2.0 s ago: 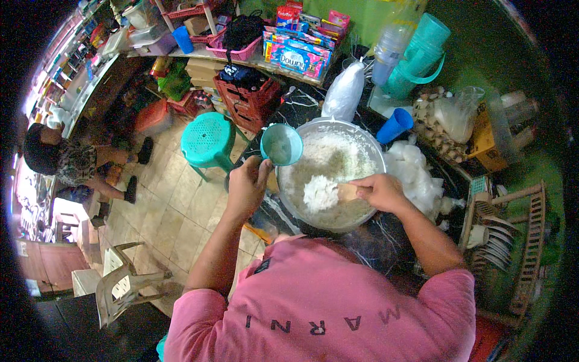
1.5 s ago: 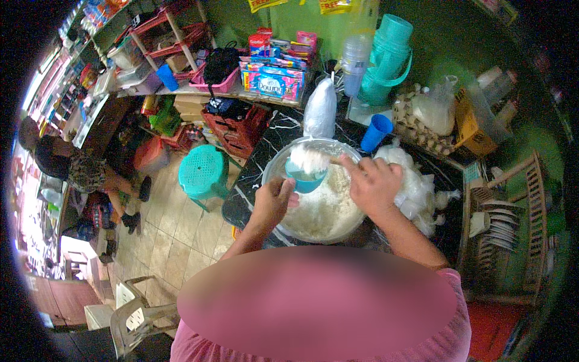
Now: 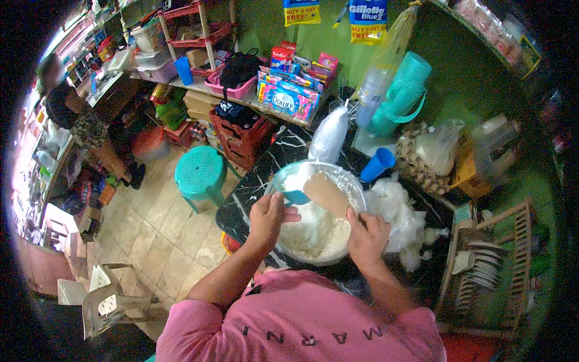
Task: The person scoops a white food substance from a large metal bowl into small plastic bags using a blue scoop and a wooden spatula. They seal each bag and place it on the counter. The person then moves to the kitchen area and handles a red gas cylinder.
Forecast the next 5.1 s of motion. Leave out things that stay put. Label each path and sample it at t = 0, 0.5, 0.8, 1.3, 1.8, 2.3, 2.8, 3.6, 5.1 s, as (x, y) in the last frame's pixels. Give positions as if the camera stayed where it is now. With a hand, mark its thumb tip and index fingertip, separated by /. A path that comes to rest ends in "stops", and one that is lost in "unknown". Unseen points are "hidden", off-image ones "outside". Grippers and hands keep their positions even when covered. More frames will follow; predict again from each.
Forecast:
teal plastic scoop cup: (295, 186) (295, 176) (306, 193) (254, 170) (248, 182) (249, 179) (251, 178) (275, 184) (296, 172)
wooden spatula: (335, 201) (339, 186) (318, 183) (323, 194) (302, 220) (313, 233) (319, 220) (345, 197) (352, 180)
left hand: (276, 190)/(286, 197) (281, 192)/(282, 198) (292, 206)/(286, 212) (241, 186)/(247, 187) (237, 198)/(243, 201) (235, 195)/(242, 198) (237, 195)/(242, 202) (260, 197)/(259, 199) (285, 190)/(278, 198)
right hand: (355, 227)/(349, 211) (358, 212)/(355, 200) (338, 205)/(329, 199) (340, 193)/(340, 188) (317, 228)/(312, 221) (328, 231)/(318, 227) (335, 223)/(332, 220) (352, 197)/(344, 188) (358, 206)/(355, 192)

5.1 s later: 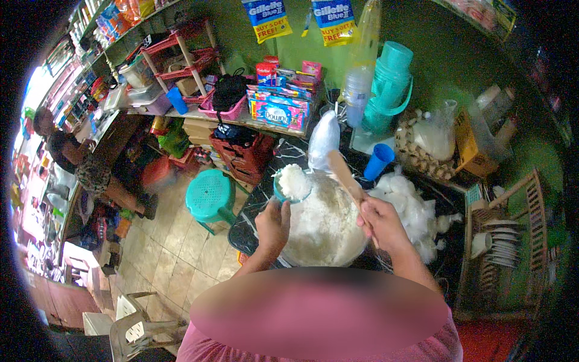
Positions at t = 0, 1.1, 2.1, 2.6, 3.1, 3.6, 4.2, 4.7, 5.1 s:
teal plastic scoop cup: (292, 185) (284, 197) (315, 243) (313, 233) (314, 243) stops
wooden spatula: (350, 183) (362, 192) (351, 224) stops
small clear plastic bag: hidden hidden hidden (327, 130) (357, 134) (314, 182) (299, 210) (300, 216) (312, 217)
left hand: (287, 203)/(281, 211) (264, 210)/(271, 217) (305, 232)/(304, 229) (308, 227)/(308, 216) (310, 195)/(303, 158) (288, 185)/(284, 181) (287, 197)/(282, 204) (276, 212)/(275, 202) (295, 215)/(298, 206)
right hand: (359, 208)/(355, 194) (359, 209)/(360, 193) (336, 140)/(325, 128) (329, 108)/(327, 105) (367, 105)/(356, 106) (353, 154)/(344, 152) (318, 194)/(314, 191) (325, 198)/(319, 194) (330, 212)/(328, 205)

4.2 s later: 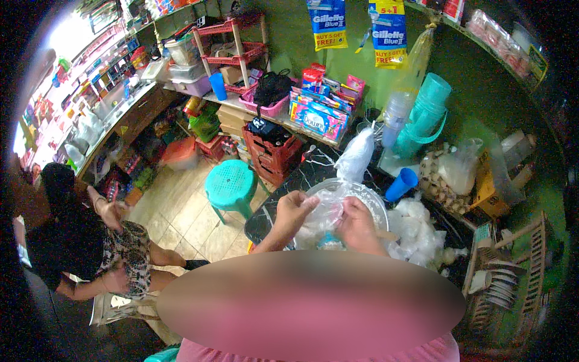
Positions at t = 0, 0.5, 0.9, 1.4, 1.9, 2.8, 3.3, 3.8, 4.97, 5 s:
teal plastic scoop cup: (330, 243) (330, 243) (330, 243) (330, 243) (330, 243) (330, 243) (331, 248) (343, 235) (345, 228) (344, 227)
small clear plastic bag: (324, 214) (324, 219) (335, 222) (324, 206) (343, 204) (339, 208) (242, 181) (291, 199) (337, 224) (336, 225)
left hand: (316, 199)/(309, 204) (300, 211)/(302, 202) (322, 216)/(326, 209) (291, 195)/(299, 191) (313, 206)/(325, 197) (303, 223)/(319, 218) (219, 193)/(213, 173) (280, 200)/(267, 173) (338, 217)/(339, 186) (338, 215)/(338, 184)
right hand: (345, 202)/(341, 199) (352, 206)/(346, 202) (352, 221)/(351, 214) (354, 225)/(349, 214) (364, 211)/(366, 205) (356, 225)/(362, 201) (332, 226)/(316, 226) (358, 238)/(355, 231) (347, 215)/(346, 213) (346, 213)/(346, 211)

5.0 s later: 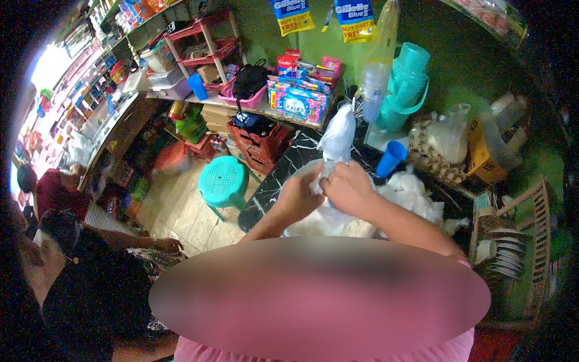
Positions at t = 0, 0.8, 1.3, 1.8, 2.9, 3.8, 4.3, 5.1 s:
teal plastic scoop cup: (331, 205) (368, 150) (329, 229) stops
small clear plastic bag: (322, 203) (312, 192) (312, 179) (322, 168) (323, 183) (311, 193) (298, 176) (294, 202)
left hand: (322, 192)/(319, 161) (308, 181)/(314, 157) (287, 164)/(294, 149) (296, 169)/(294, 152) (323, 199)/(320, 153) (312, 182)/(318, 182) (291, 165)/(298, 165) (290, 179)/(286, 163)
right hand: (331, 189)/(331, 188) (372, 120)/(376, 118) (333, 170)/(338, 158) (347, 135)/(351, 123) (336, 158)/(325, 153) (323, 168)/(310, 151) (346, 239)/(319, 227) (290, 178)/(275, 168)

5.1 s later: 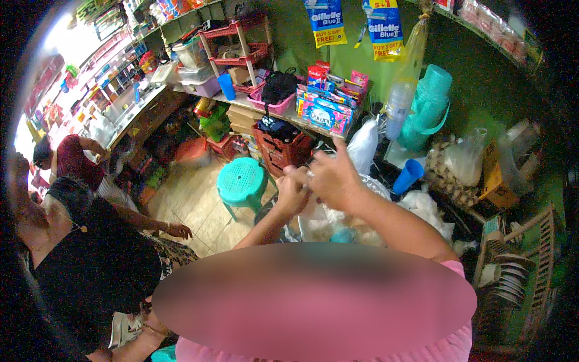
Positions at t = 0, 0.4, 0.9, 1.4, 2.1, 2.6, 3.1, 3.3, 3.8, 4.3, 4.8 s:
small clear plastic bag: (314, 210) (315, 209) (366, 133) (309, 211) (306, 194) (329, 215) (323, 214) (320, 220) (317, 222) (323, 223) (321, 226)
left hand: (312, 188)/(309, 172) (312, 205)/(313, 188) (325, 144)/(330, 130) (311, 184)/(304, 178) (313, 175)/(311, 169) (315, 200)/(320, 191) (305, 200)/(305, 191) (305, 197)/(300, 191) (305, 195)/(302, 195) (306, 199)/(305, 199) (312, 205)/(311, 201)
right hand: (314, 186)/(300, 176) (335, 204)/(340, 197) (305, 184)/(298, 176) (329, 197)/(331, 194) (331, 172)/(325, 167) (327, 189)/(327, 189) (318, 189)/(319, 172) (313, 205)/(305, 190) (304, 198)/(307, 183) (314, 196)/(316, 178) (317, 201)/(319, 186)

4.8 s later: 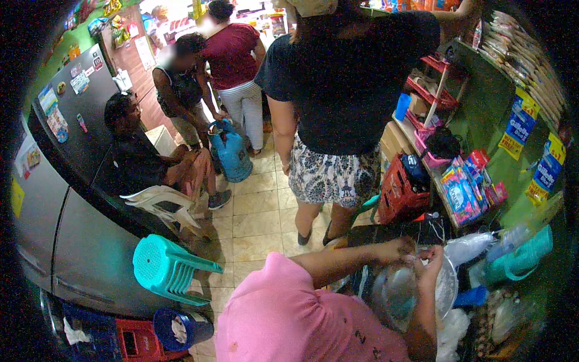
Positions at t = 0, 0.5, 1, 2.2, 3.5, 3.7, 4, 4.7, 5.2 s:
wooden spatula: (434, 306) (434, 306) (434, 306) (434, 306) (434, 306) (434, 306) (434, 306) (426, 301) (424, 277)
small clear plastic bag: (402, 279) (409, 277) (406, 278) (467, 342) hidden hidden hidden hidden hidden
left hand: (413, 260)/(412, 255) (423, 255)/(419, 252) (414, 259)/(414, 247) (382, 212)/(382, 210) (373, 246)/(373, 241) (378, 240)/(377, 236) (387, 249)/(386, 245) (377, 277)/(375, 273) (380, 277)/(379, 273)
right hand: (415, 259)/(427, 250) (426, 262)/(430, 258) (427, 262)/(438, 257) (483, 339)/(483, 338) (466, 312)/(499, 305) (465, 332)/(479, 333) (459, 319)/(476, 313) (430, 317)/(434, 314) (427, 292)/(432, 283)

